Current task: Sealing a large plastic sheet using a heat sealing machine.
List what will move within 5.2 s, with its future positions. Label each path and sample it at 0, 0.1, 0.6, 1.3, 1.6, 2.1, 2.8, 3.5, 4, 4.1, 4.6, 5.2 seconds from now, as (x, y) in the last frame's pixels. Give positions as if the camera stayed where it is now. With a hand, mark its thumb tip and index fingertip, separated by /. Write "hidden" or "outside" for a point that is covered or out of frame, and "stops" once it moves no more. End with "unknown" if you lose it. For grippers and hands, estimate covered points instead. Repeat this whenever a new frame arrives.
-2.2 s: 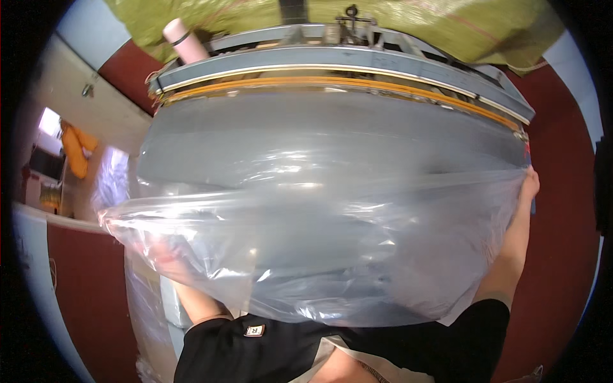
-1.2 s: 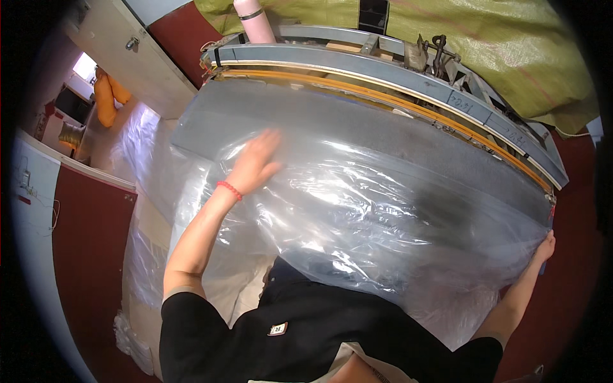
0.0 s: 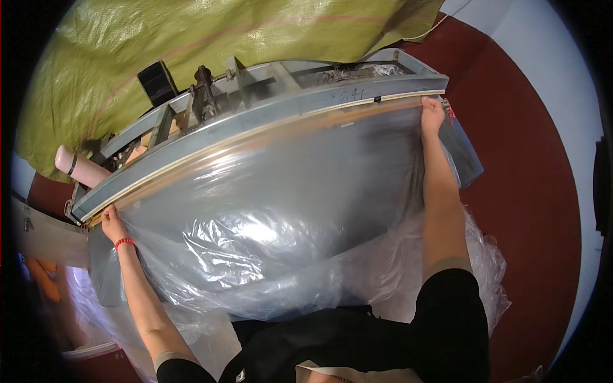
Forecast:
large clear plastic sheet: (283, 225) (282, 222) (281, 226) (221, 302) (221, 313) (277, 294) (323, 228) (332, 243) (302, 289) (301, 295) (271, 281) (233, 285)
left hand: (110, 205)/(113, 208) (111, 204)/(113, 209) (106, 212)/(110, 214) (124, 294)/(121, 291) (146, 320)/(147, 317) (135, 320)/(135, 315) (95, 227)/(90, 227) (359, 321)/(375, 314) (252, 325)/(250, 307) (214, 318)/(212, 301) (215, 341)/(219, 323) (62, 302)/(61, 308)
right hand: (424, 96)/(425, 100) (426, 97)/(427, 102) (431, 96)/(426, 102) (216, 204)/(206, 168) (181, 246)/(187, 242) (496, 152)/(495, 154) (475, 147)/(477, 149) (473, 143)/(472, 145) (473, 141)/(474, 142) (470, 140)/(472, 141) (469, 138)/(473, 139) unknown

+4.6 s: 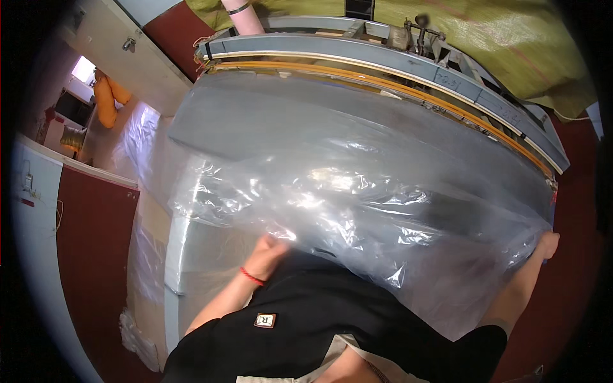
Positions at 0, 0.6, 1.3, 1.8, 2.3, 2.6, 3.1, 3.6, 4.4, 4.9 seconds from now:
large clear plastic sheet: (350, 215) (319, 194) (341, 195) (349, 201) (402, 182) (405, 170) (388, 165) (338, 161) (361, 224) (399, 220)
left hand: (262, 227)/(276, 217) (133, 99)/(127, 103) (249, 115)/(249, 104) (258, 107)/(251, 103) (219, 75)/(221, 83) (222, 66)/(222, 72) (221, 66)/(225, 67) (194, 85)/(194, 83) (192, 180)/(196, 179) (214, 92)/(208, 87)

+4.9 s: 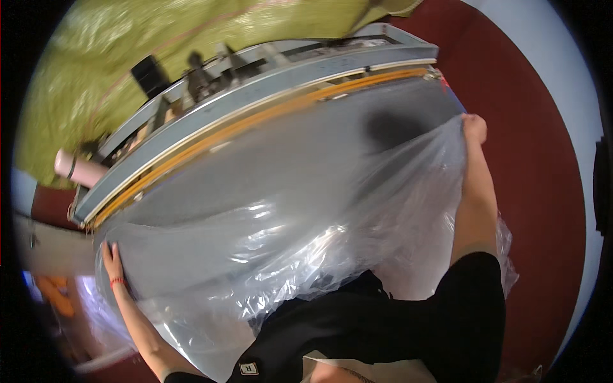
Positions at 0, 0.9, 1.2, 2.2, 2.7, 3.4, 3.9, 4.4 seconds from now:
large clear plastic sheet: (311, 239) (330, 210) (320, 233) (273, 245) (275, 246) (283, 198) (280, 205) (284, 215)
left hand: (110, 246)/(104, 244) (383, 241)/(390, 227) (132, 283)/(120, 241) (184, 254)/(170, 239) (163, 224)/(154, 224) (110, 207)/(115, 213) (103, 214)/(110, 211) (139, 209)/(146, 213)
right hand: (466, 114)/(469, 117) (464, 113)/(467, 116) (467, 112)/(471, 115) (465, 109)/(469, 112) (490, 112)/(487, 112) (415, 69)/(416, 73) (423, 69)/(425, 70) (474, 102)/(478, 104)

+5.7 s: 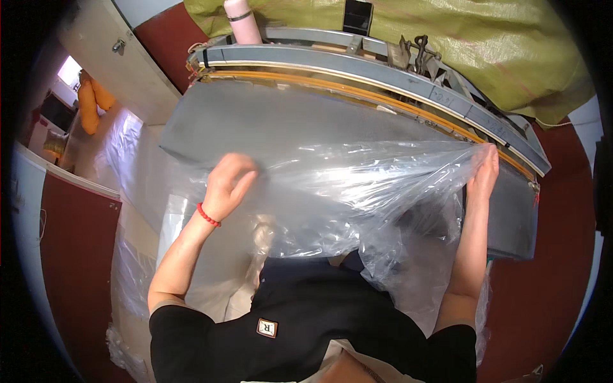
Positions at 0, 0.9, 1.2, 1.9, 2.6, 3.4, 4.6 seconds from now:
large clear plastic sheet: (354, 206) (275, 205) (312, 182) (433, 227) (394, 252) (349, 194) (386, 199)
left hand: (260, 185)/(261, 175) (136, 147)/(134, 144) (195, 112)/(187, 102) (436, 208)/(436, 209) (141, 209)/(149, 204) (281, 141)/(289, 111) (241, 80)/(245, 84)
right hand: (493, 144)/(486, 142) (540, 206)/(541, 204) (536, 217)/(535, 223) (535, 222)/(533, 227) (534, 217)/(532, 220) (535, 220)/(535, 226) (544, 198)/(543, 196)

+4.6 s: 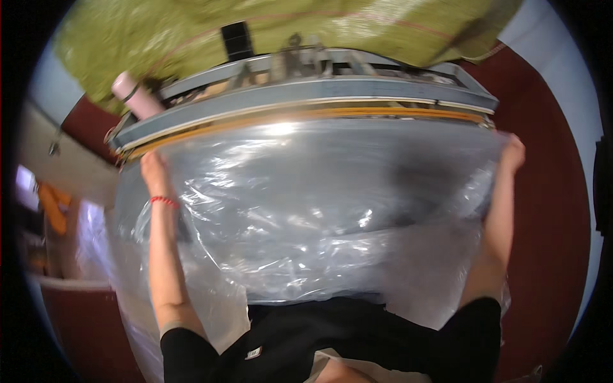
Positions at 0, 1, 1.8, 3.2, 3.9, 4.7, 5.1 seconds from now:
large clear plastic sheet: (326, 215) (309, 213) (319, 222) (297, 231) (307, 221) (317, 204) (311, 208)
left hand: (155, 152)/(160, 154) (153, 150)/(151, 149) (175, 260)/(173, 247) (190, 188)/(193, 185) (200, 151)/(196, 150) (168, 138)/(167, 143) (159, 144)/(158, 144)
right hand: (508, 136)/(507, 134) (463, 96)/(470, 90) (477, 163)/(480, 165) (486, 167)/(488, 171) (491, 168)/(491, 172) (465, 116)/(466, 120) (469, 118)/(467, 122)

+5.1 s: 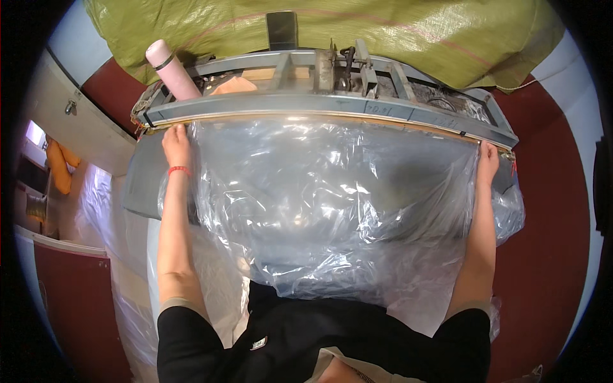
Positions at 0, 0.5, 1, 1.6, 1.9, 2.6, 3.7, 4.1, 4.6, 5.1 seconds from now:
large clear plastic sheet: (330, 211) (334, 243) (322, 269) (368, 259) (273, 237) (308, 212) (345, 247) (327, 238) (314, 214) (309, 227)
left hand: (180, 125)/(179, 125) (230, 173)/(239, 173) (295, 243)/(293, 221) (224, 272)/(228, 268) (68, 206)/(66, 206) (138, 172)/(132, 161) (260, 284)/(261, 277) (254, 281)/(255, 272) (195, 194)/(200, 171) (226, 191)/(224, 173)
right hand: (487, 144)/(485, 147) (503, 211)/(504, 212) (280, 183)/(273, 181) (517, 132)/(509, 126) (511, 170)/(508, 168) (512, 189)/(513, 194) stops

